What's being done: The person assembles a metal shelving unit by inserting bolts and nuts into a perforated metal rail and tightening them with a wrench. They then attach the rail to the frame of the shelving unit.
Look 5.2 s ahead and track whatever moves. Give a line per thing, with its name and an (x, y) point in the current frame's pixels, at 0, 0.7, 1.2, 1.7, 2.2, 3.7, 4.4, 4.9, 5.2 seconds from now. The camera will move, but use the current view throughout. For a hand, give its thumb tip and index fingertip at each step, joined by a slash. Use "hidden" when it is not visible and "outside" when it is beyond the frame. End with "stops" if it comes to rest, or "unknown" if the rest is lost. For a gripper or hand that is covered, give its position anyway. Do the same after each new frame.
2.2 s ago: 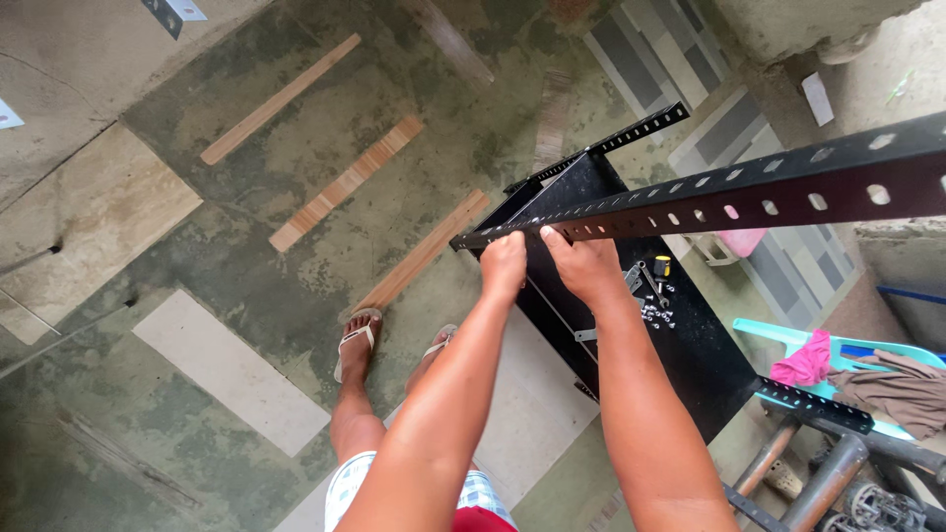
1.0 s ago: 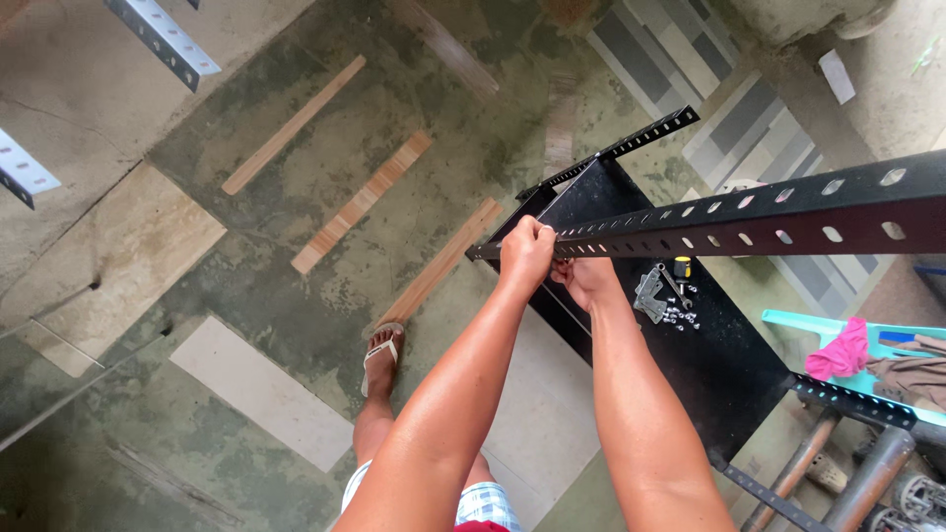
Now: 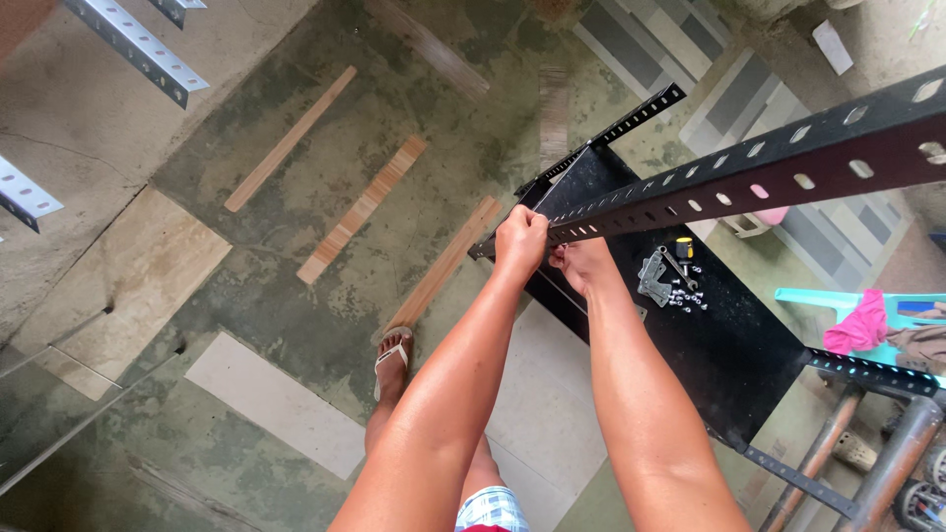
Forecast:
black perforated metal rail: (732, 180) (725, 189) (692, 157) (572, 226) (571, 221) (545, 259) (542, 255) (551, 242) (545, 247)
small silver bolt: hidden hidden hidden hidden hidden hidden (536, 220) (521, 234) hidden
left hand: (539, 216)/(536, 223) (537, 223)/(536, 228) (547, 201)/(537, 204) (537, 226)/(540, 225) (539, 215)/(536, 221) (543, 219)/(539, 223) (535, 210)/(528, 216) (520, 231)/(517, 233) (518, 252)/(515, 249)
right hand: (555, 226)/(559, 233) (554, 233)/(556, 238) (560, 212)/(565, 213) (556, 232)/(554, 235) (546, 237)/(543, 243) (568, 251)/(573, 240) (571, 238)/(576, 237) (557, 250)/(564, 247) (556, 249)/(564, 246)

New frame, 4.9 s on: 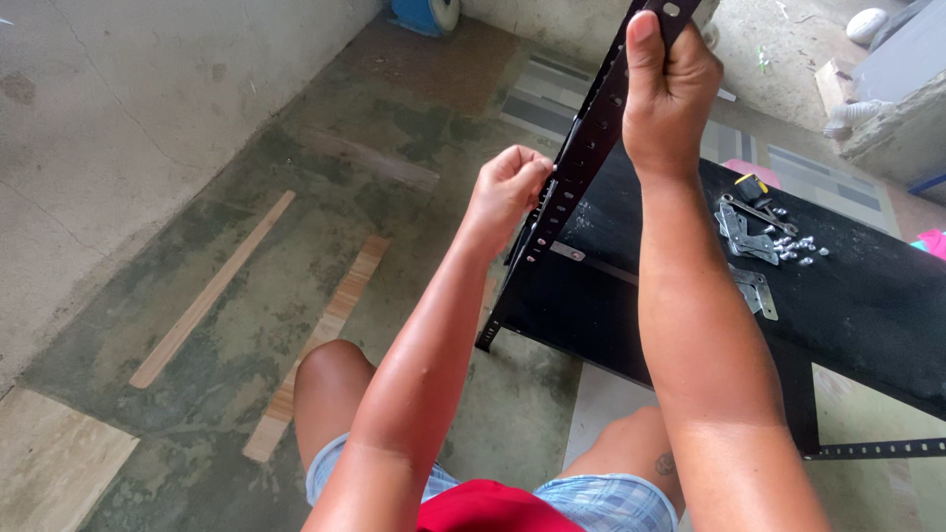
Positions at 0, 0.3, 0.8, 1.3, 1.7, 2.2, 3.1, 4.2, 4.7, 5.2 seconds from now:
black perforated metal rail: (608, 106) (603, 115) (605, 107) (602, 106) (603, 106) (602, 105) (588, 108) stops
left hand: (549, 159)/(546, 171) (561, 185)/(555, 189) (578, 187)/(565, 185) (571, 186)/(551, 167) (569, 182)/(563, 172) (572, 182)/(561, 153) (570, 178)/(556, 136) stops
right hand: (641, 30)/(637, 70) (639, 33)/(634, 74) (634, 25)/(631, 63) (629, 30)/(628, 68) (629, 27)/(624, 70) (625, 26)/(626, 81) (631, 209)/(621, 208) (582, 150)/(575, 147) (573, 160)/(569, 154) (578, 163)/(565, 153)

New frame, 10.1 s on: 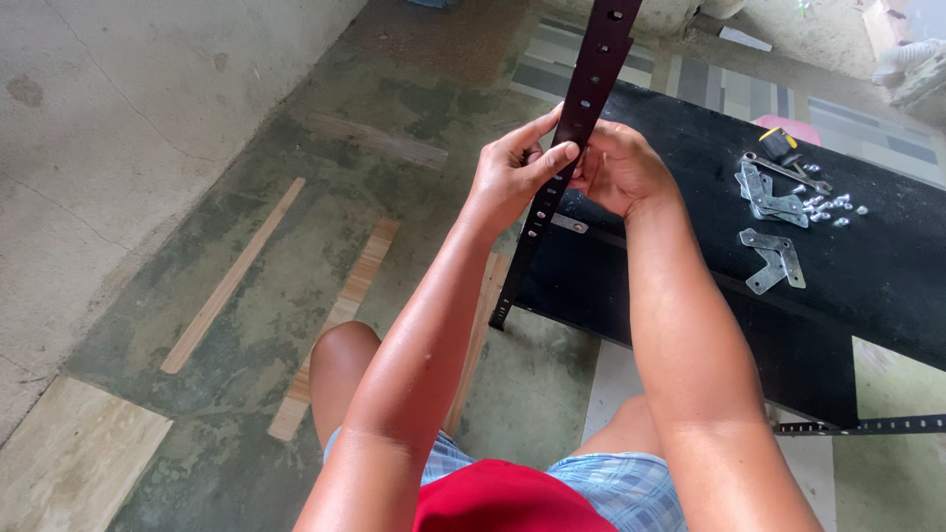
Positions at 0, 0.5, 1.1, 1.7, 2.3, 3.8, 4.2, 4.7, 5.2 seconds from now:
black perforated metal rail: (596, 75) (596, 75) (593, 78) (590, 79) (580, 84) (594, 90) stops
left hand: (574, 149)/(560, 104) (575, 150)/(561, 104) (575, 151)/(560, 105) (574, 152)/(559, 108) (576, 153)/(561, 81) (575, 157)/(573, 62) (574, 158)/(572, 64) (574, 157)/(570, 64) (577, 158)/(556, 73)
right hand: (584, 119)/(571, 127) (582, 121)/(573, 129) (584, 124)/(569, 125) (580, 124)/(569, 127) (580, 125)/(568, 128) (580, 129)/(573, 134) (577, 131)/(572, 142) (581, 125)/(571, 135) (609, 147)/(614, 158)

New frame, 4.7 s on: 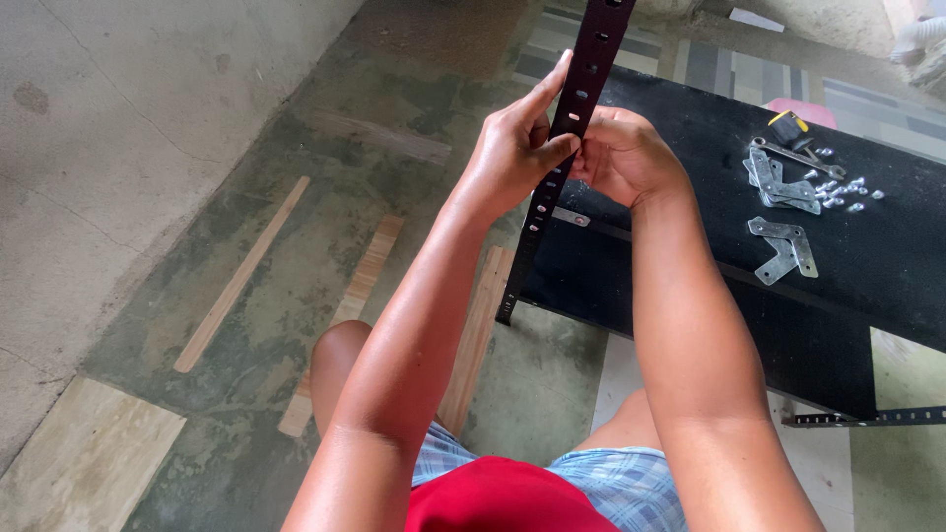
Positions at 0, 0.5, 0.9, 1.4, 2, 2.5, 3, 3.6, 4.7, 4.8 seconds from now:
black perforated metal rail: (590, 74) (586, 79) (587, 82) (596, 73) (586, 78) (584, 88) (585, 89) (583, 90) (568, 89) (570, 91)
left hand: (573, 145)/(565, 48) (576, 146)/(551, 59) (532, 109)/(542, 64) (534, 88)/(535, 59) (577, 73)/(578, 35) (584, 60)/(579, 31) (598, 49)/(586, 36) (602, 48)/(586, 42) (581, 51)/(578, 14) (584, 52)/(579, 14)
right hand: (579, 112)/(569, 122) (608, 133)/(614, 145) (555, 156)/(560, 143) (531, 138)/(542, 144) (608, 34)/(614, 51) (598, 45)/(616, 38) (594, 50)/(603, 35) (606, 44)/(600, 35) (644, 182)/(645, 170) (645, 180)/(647, 170)

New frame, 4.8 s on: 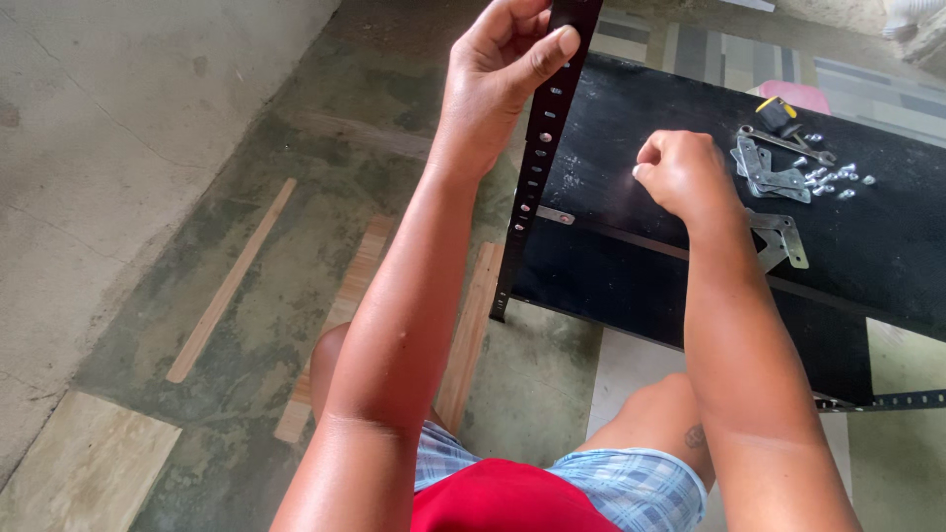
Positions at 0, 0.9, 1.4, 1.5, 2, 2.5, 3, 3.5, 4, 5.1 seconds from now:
small silver nut: (637, 167) (643, 157) (611, 30) hidden hidden hidden hidden hidden hidden hidden
left hand: (569, 40)/(563, 0) (572, 40)/outside (568, 41)/outside (568, 41)/outside (568, 40)/outside (569, 38)/outside (572, 38)/outside (574, 38)/outside (574, 35)/outside (577, 42)/outside
right hand: (639, 170)/(641, 159) (646, 160)/(646, 152) (625, 25)/(615, 26) (611, 6)/(600, 3) (596, 3)/(575, 12) (588, 0)/(567, 16) outside/(580, 24) outside/(594, 23) outside/(591, 4) outside/(593, 21)

